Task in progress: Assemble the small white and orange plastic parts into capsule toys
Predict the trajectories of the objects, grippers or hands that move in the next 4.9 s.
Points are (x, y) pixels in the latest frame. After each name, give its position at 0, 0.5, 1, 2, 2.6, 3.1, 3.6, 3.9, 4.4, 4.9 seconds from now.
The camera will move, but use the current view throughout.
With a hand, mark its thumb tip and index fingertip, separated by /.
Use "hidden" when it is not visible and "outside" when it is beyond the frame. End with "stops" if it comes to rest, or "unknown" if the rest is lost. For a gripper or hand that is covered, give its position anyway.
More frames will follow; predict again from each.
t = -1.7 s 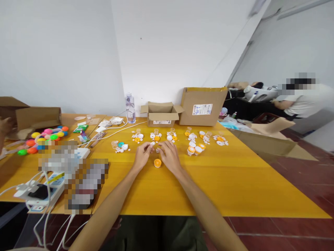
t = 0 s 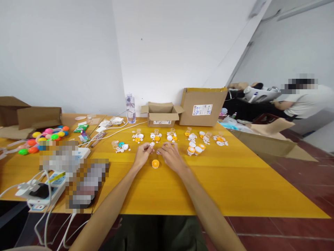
left hand: (155, 146)/(153, 150) (156, 146)/(153, 151) (155, 146)/(153, 150) (157, 147)/(155, 149) (158, 147)/(159, 151) (159, 148)/(159, 153) (157, 145)/(156, 153) (156, 144)/(154, 153) (157, 146)/(156, 152) (158, 150)/(159, 153)
right hand: (161, 153)/(156, 155) (159, 155)/(153, 155) (159, 155)/(154, 155) (160, 148)/(155, 147) (156, 150)/(152, 148) (158, 148)/(156, 149) stops

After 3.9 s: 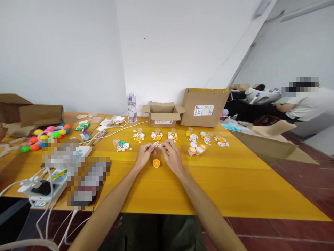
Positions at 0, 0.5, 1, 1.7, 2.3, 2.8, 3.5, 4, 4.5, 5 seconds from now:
left hand: (157, 144)/(155, 153) (158, 146)/(157, 152) (159, 149)/(160, 152) (158, 149)/(159, 153) (159, 149)/(160, 153) (160, 150)/(160, 154) stops

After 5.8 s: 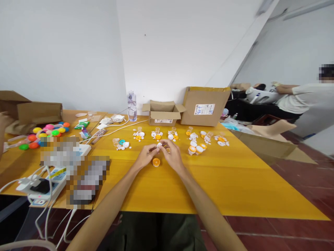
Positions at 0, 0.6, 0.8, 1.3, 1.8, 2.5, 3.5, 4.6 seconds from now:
orange and white capsule base: (156, 162) (156, 162) (156, 162) (156, 160) (156, 154) stops
left hand: (161, 149)/(160, 153) (161, 149)/(162, 151) (161, 149)/(162, 148) (159, 166)/(159, 160) (159, 158)/(157, 154) (159, 157)/(158, 154) (158, 158)/(156, 155) (158, 156)/(158, 150)
right hand: (160, 146)/(158, 144) (159, 146)/(156, 148) (159, 146)/(157, 147) (161, 143)/(160, 144) (156, 150)/(154, 152) (155, 151)/(151, 153) (155, 151)/(152, 154) (157, 146)/(156, 150)

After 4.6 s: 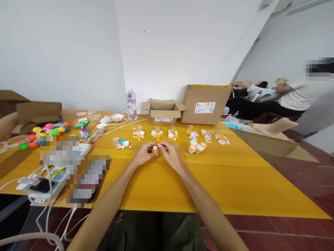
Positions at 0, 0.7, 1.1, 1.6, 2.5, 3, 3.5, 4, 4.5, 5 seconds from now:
orange and white capsule base: (155, 152) (156, 143) stops
small white toy figure: (155, 149) (153, 141) (152, 144) stops
left hand: (158, 154)/(158, 149) (159, 147)/(158, 139) (157, 148)/(156, 142) stops

